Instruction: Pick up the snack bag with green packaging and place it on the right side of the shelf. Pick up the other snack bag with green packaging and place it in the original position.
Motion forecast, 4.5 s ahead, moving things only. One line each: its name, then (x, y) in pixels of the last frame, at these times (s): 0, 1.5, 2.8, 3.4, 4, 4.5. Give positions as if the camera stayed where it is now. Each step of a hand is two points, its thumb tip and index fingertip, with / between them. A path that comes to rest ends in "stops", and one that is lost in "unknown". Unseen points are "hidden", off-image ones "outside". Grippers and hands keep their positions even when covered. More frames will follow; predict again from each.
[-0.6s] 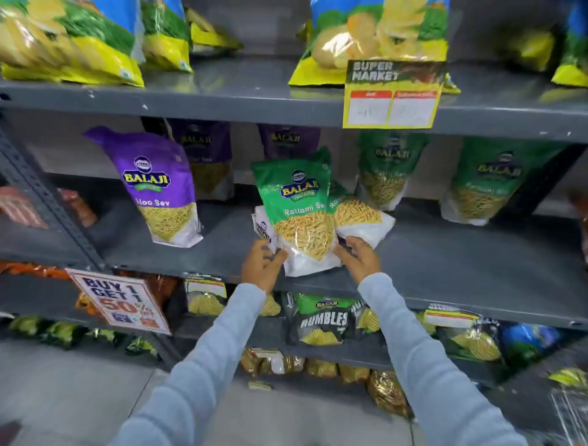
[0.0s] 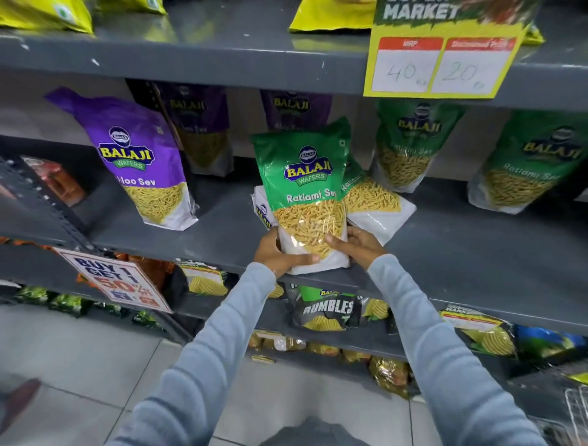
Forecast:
green Balaji Ratlami Sev bag: (307, 197) (574, 235) outside stops
green Balaji Ratlami Sev bag: (367, 198) (367, 198) (363, 187) (377, 235) (356, 256) (370, 246)
left hand: (317, 260)/(295, 234) (500, 313)/(479, 262) (383, 202)/(342, 232) (360, 275)/(348, 263) (344, 311)/(329, 284) (359, 318)/(341, 276)
right hand: (324, 236)/(328, 236) (520, 313)/(551, 286) (398, 268)/(404, 250) (388, 263)/(384, 273) (349, 320)/(375, 288) (365, 312)/(388, 275)

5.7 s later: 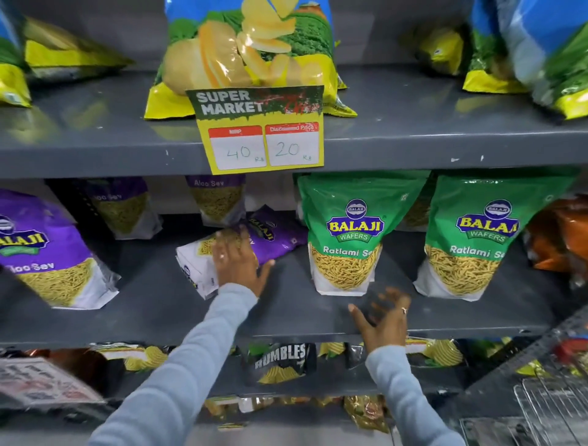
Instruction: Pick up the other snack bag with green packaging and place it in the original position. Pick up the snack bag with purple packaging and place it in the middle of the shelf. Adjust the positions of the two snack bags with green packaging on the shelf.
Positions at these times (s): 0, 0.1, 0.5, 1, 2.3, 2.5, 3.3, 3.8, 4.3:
green Balaji Ratlami Sev bag: (350, 234) (350, 234) (350, 234) (350, 234) (350, 234) (350, 234) (350, 234) (350, 234) (324, 239)
purple Balaji Aloo Sev bag: (243, 248) (244, 244) (255, 273) (240, 291) (195, 240) (196, 240) (184, 239) (178, 241) (178, 241)
left hand: (272, 260)/(240, 230) (246, 265)/(217, 243) (232, 276)/(221, 276) (225, 340)/(207, 332) (197, 304)/(183, 282) (189, 312)/(178, 281) (189, 305)/(167, 280) (316, 305)/(286, 268) (316, 298)/(297, 268)
right hand: (349, 311)/(379, 291) (328, 321)/(348, 308) (267, 290)/(272, 308) (243, 340)/(257, 320) (208, 302)/(226, 270) (211, 309)/(228, 280) (209, 303)/(227, 271) (348, 299)/(387, 269) (319, 295)/(346, 262)

